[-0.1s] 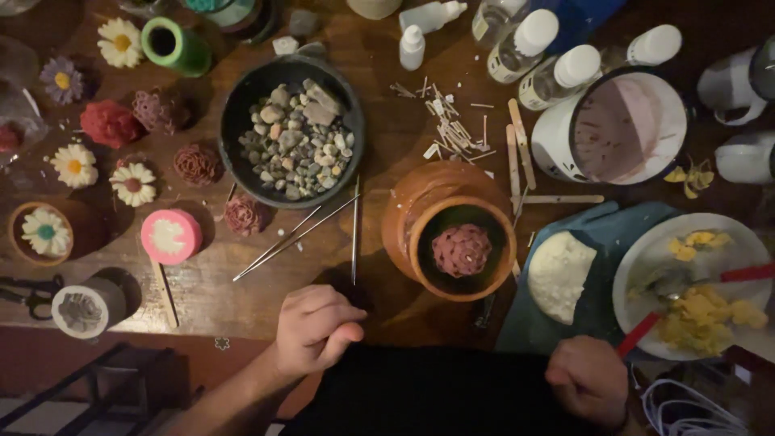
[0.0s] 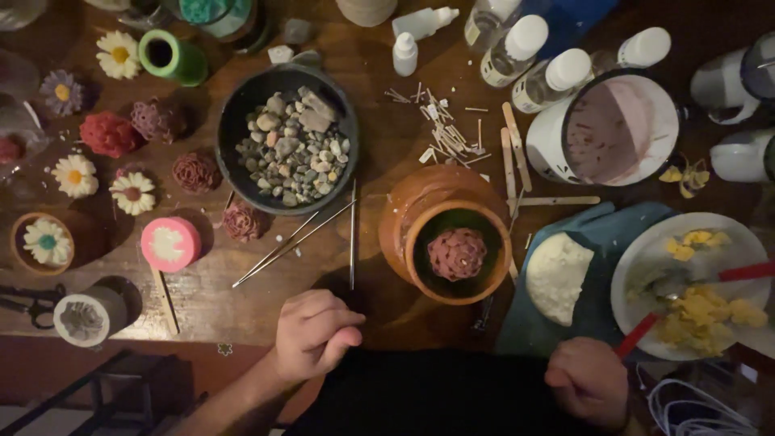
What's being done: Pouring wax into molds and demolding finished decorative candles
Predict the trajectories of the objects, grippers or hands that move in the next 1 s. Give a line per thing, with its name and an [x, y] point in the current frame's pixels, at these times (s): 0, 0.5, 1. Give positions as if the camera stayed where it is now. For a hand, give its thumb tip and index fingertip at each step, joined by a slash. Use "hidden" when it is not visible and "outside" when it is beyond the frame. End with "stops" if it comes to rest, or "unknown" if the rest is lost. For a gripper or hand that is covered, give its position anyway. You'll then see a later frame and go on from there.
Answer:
left hand: [358, 336]/[362, 320] [352, 334]/[361, 322] [376, 344]/[380, 334]
right hand: [551, 377]/[559, 383] [543, 372]/[551, 376] [557, 392]/[568, 392]

